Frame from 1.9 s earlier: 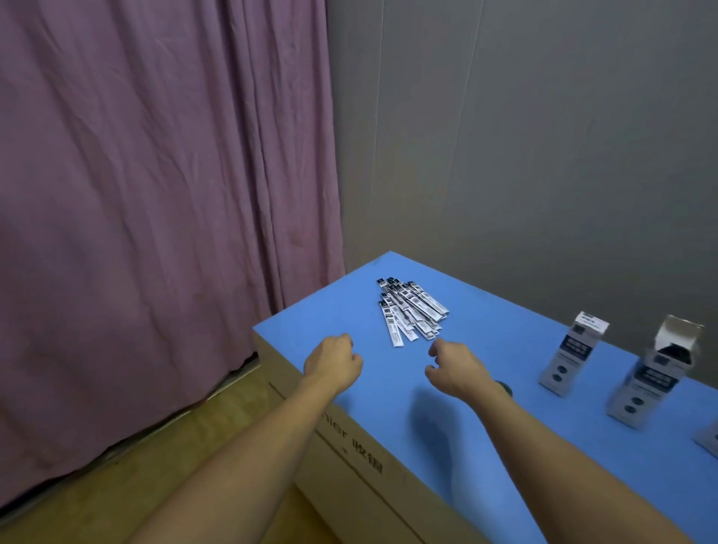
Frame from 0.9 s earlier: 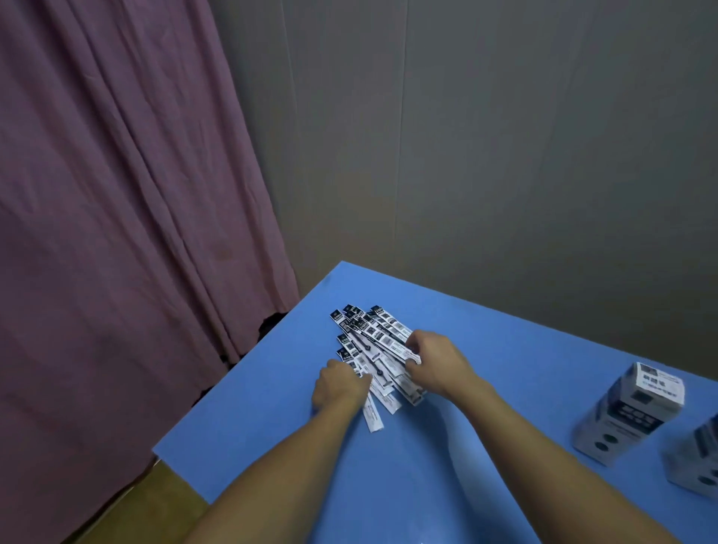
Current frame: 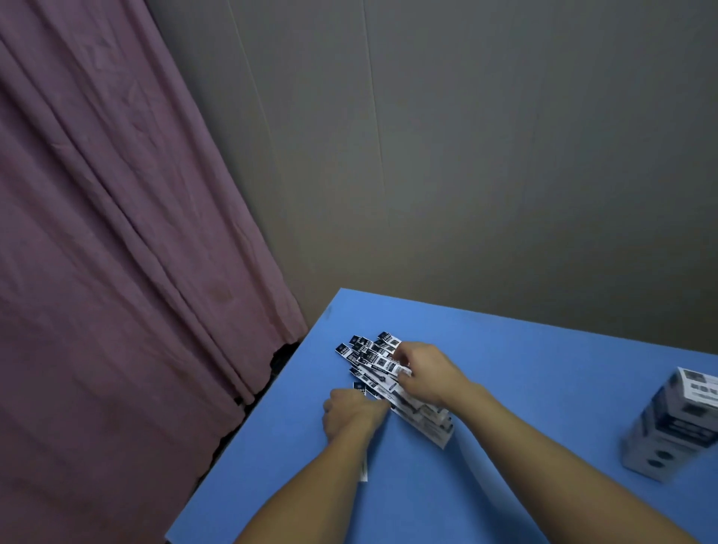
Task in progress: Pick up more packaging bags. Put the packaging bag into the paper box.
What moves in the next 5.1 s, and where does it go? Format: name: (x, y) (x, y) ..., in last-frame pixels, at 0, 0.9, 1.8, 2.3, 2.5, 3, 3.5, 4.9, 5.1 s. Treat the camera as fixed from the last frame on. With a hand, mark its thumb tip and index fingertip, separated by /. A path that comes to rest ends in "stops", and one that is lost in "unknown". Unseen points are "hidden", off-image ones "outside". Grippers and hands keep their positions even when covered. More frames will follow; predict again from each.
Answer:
bunch of slim black-and-white packaging bags: (363, 435) (331, 478) (310, 480) (311, 458) (336, 455) outside outside outside outside
left hand: (389, 398)/(353, 404) (329, 432)/(324, 429) (328, 467)/(302, 450) (324, 451)/(314, 445) (352, 453)/(346, 446) outside outside outside outside
right hand: (405, 372)/(397, 361) (385, 382)/(376, 369) (368, 412)/(363, 395) (427, 451)/(428, 433) (469, 497)/(472, 469) outside outside outside outside

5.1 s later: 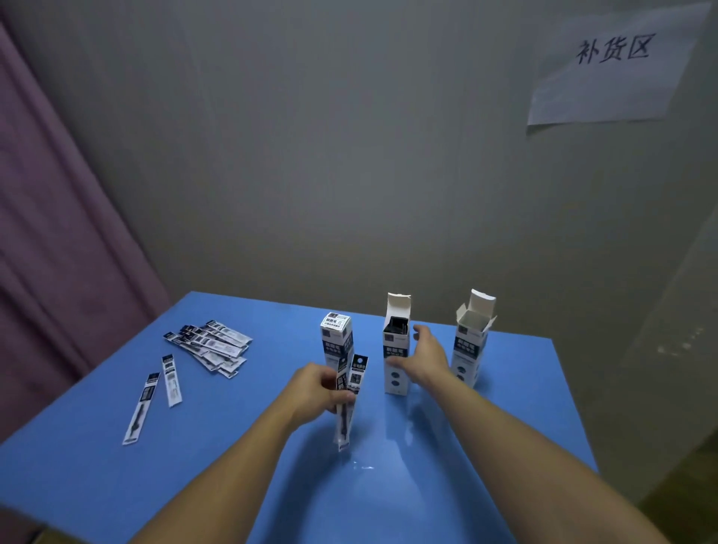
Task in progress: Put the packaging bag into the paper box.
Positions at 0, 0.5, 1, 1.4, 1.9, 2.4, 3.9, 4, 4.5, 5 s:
white and black paper box: (397, 356) (388, 362) (387, 353) (388, 354) (381, 355) (385, 355) (373, 369) (374, 370) (374, 372) (370, 379)
bunch of slim black-and-white packaging bags: (349, 400) (341, 323) (370, 302) (343, 298) (355, 300) (356, 316) (375, 319) (378, 323) (385, 319) (381, 327)
left hand: (351, 399)/(352, 394) (346, 324)/(341, 320) (379, 300)/(373, 305) (353, 296)/(348, 306) (366, 301)/(365, 298) (363, 321)/(367, 319) (370, 326)/(376, 319) (369, 326)/(374, 318) (367, 311)/(374, 297) (370, 330)/(374, 307)
right hand: (385, 359)/(416, 327) (387, 377)/(390, 350) (387, 369)/(389, 340) (389, 369)/(390, 342) (381, 373)/(383, 346) (383, 372)/(386, 345) (373, 382)/(376, 354) (375, 382)/(376, 356) (374, 386)/(376, 358) (371, 392)/(371, 361)

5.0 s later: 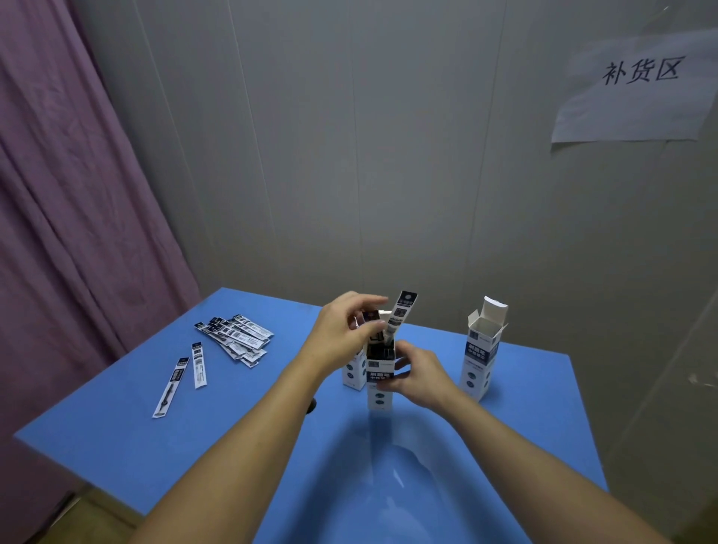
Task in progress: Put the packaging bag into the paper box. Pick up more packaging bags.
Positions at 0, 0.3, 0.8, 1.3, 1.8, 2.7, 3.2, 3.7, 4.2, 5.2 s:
bunch of slim black-and-white packaging bags: (392, 322) (386, 330) (380, 346) hidden hidden hidden hidden hidden hidden hidden
left hand: (381, 323)/(386, 303) (381, 351)/(377, 345) (374, 337)/(376, 335) (352, 337)/(358, 329) (293, 389)/(296, 387) (101, 458)/(89, 442) (78, 433)/(73, 426) (171, 382)/(154, 382) (172, 359)/(166, 359) (195, 363)/(181, 359)
right hand: (380, 385)/(382, 357) (375, 389)/(376, 362) (376, 391)/(379, 365) (382, 386)/(394, 362) (400, 416)/(413, 412) (230, 423)/(235, 409) (187, 398)/(193, 387) (210, 345)/(216, 340) (227, 337)/(229, 332) (233, 340)/(234, 335)

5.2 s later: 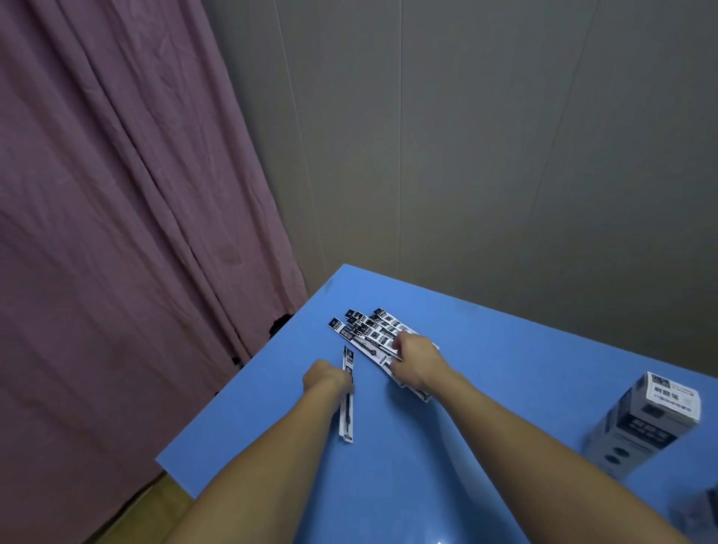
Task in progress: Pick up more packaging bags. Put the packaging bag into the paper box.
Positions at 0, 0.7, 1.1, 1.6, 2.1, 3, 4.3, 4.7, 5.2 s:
white and black paper box: (701, 516) (701, 516) (701, 516) (701, 516) (701, 516) outside outside outside outside
bunch of slim black-and-white packaging bags: (347, 396) (333, 405) (376, 456) (567, 506) (679, 474) outside outside outside outside
left hand: (352, 386)/(333, 379) (340, 409)/(334, 400) (383, 467)/(377, 455) (587, 534)/(587, 530) (707, 511)/outside outside outside outside outside
right hand: (401, 361)/(397, 352) (403, 410)/(406, 391) (465, 491)/(465, 457) outside outside outside outside outside outside

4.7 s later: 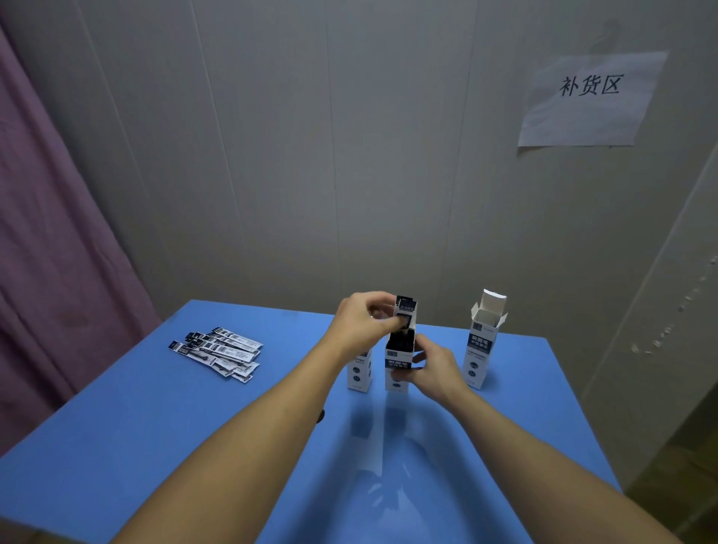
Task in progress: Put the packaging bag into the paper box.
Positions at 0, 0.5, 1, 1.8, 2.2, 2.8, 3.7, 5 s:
white and black paper box: (399, 359) (397, 368) (396, 366) (397, 376) (394, 376) (401, 366) (397, 355) (398, 365)
bunch of slim black-and-white packaging bags: (404, 317) (398, 326) (396, 330) (401, 344) (399, 341) hidden hidden hidden
left hand: (404, 317)/(405, 312) (397, 327)/(396, 323) (394, 328)/(398, 319) (389, 333)/(391, 337) (385, 329)/(387, 330) (394, 322)/(389, 306) (399, 343)/(401, 306) (403, 347)/(392, 308)
right hand: (394, 374)/(400, 348) (393, 379)/(399, 356) (391, 378)/(402, 357) (392, 390)/(400, 365) (387, 388)/(397, 364) (393, 381)/(401, 354) (416, 312)/(408, 316) (400, 348)/(407, 319)

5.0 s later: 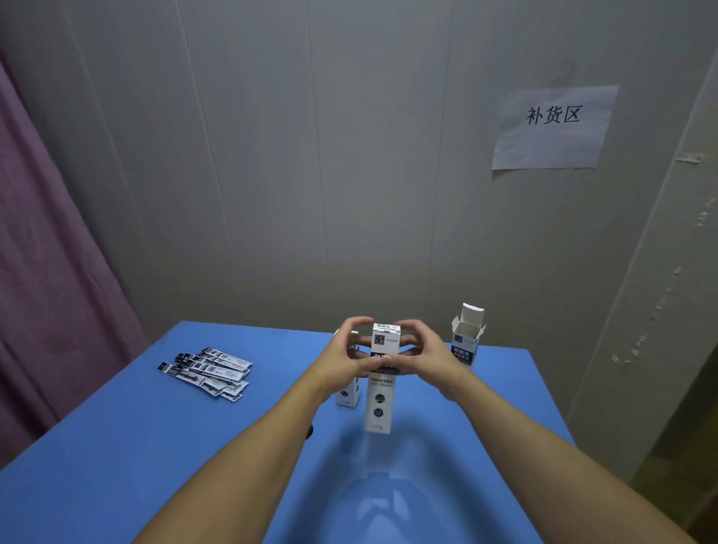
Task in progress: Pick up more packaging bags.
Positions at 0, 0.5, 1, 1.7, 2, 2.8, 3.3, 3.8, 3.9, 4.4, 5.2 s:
bunch of slim black-and-white packaging bags: hidden (192, 380) (192, 380) (192, 380) (192, 380) (192, 380) (192, 380) (192, 380) (192, 380) (192, 386) (156, 402)
left hand: (385, 359)/(374, 322) (288, 411)/(289, 394) (246, 438)/(241, 419) (166, 479)/(162, 456) (95, 502)/(94, 485) (38, 436)/(45, 423) (140, 372)/(140, 368) (173, 370)/(170, 369) (184, 369)/(176, 372) (184, 384)/(173, 383) (159, 400)/(149, 403)
right hand: (382, 360)/(389, 333) (386, 365)/(396, 346) (375, 386)/(392, 364) (331, 415)/(331, 404) (276, 416)/(275, 403) (189, 398)/(196, 384) (205, 368)/(209, 359) (209, 373)/(211, 359) (210, 370)/(213, 359) (215, 368)/(218, 357) (207, 367)/(208, 356)

